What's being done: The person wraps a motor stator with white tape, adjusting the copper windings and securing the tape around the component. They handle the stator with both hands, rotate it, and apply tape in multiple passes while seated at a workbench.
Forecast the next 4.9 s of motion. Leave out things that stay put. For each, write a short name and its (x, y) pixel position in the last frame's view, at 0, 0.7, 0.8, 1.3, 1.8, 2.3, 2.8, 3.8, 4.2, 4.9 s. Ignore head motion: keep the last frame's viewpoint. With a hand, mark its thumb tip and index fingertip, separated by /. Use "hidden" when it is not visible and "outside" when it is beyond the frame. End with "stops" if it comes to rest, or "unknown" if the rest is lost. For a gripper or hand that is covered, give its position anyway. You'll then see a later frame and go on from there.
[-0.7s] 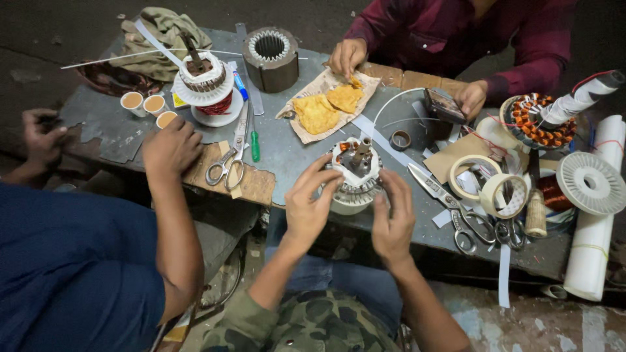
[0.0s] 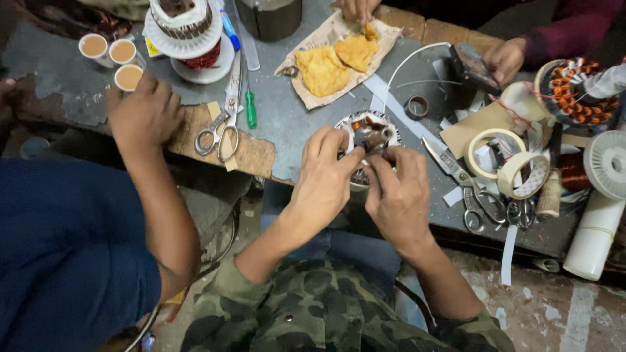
motor stator with white-taped windings and metal shaft: (368, 145) (375, 149) (377, 149) (375, 146) (373, 149) (381, 151) (378, 149) (378, 153) (374, 149) (377, 154)
left hand: (352, 167)/(362, 150) (351, 170)/(351, 155) (354, 169)/(357, 153) (354, 170)/(367, 151) (340, 139)/(338, 111) (360, 177)/(365, 164) (366, 174)/(368, 158) (358, 172)/(362, 156) (358, 168)/(366, 153) (347, 168)/(350, 152)
right hand: (369, 167)/(373, 157) (407, 164)/(413, 141) (391, 171)/(396, 161) (373, 172)/(380, 157) (370, 209)/(402, 175) (383, 179)/(391, 169) (381, 177)/(382, 161) (373, 181)/(381, 169) (369, 175)/(377, 163) (397, 174)/(413, 144)

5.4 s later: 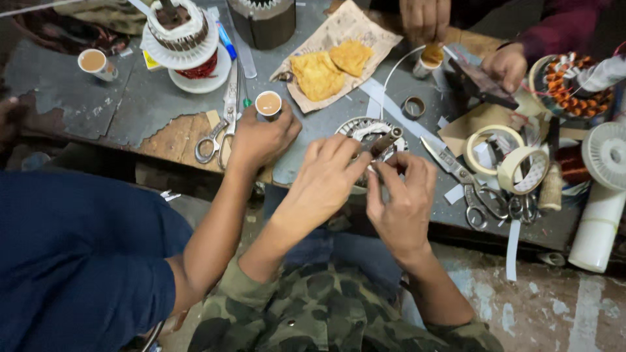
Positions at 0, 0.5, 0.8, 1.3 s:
left hand: (355, 178)/(367, 155) (358, 182)/(374, 162) (362, 180)/(375, 160) (363, 182)/(380, 164)
right hand: (371, 175)/(377, 164) (397, 175)/(392, 159) (403, 181)/(388, 161) (404, 183)/(390, 161)

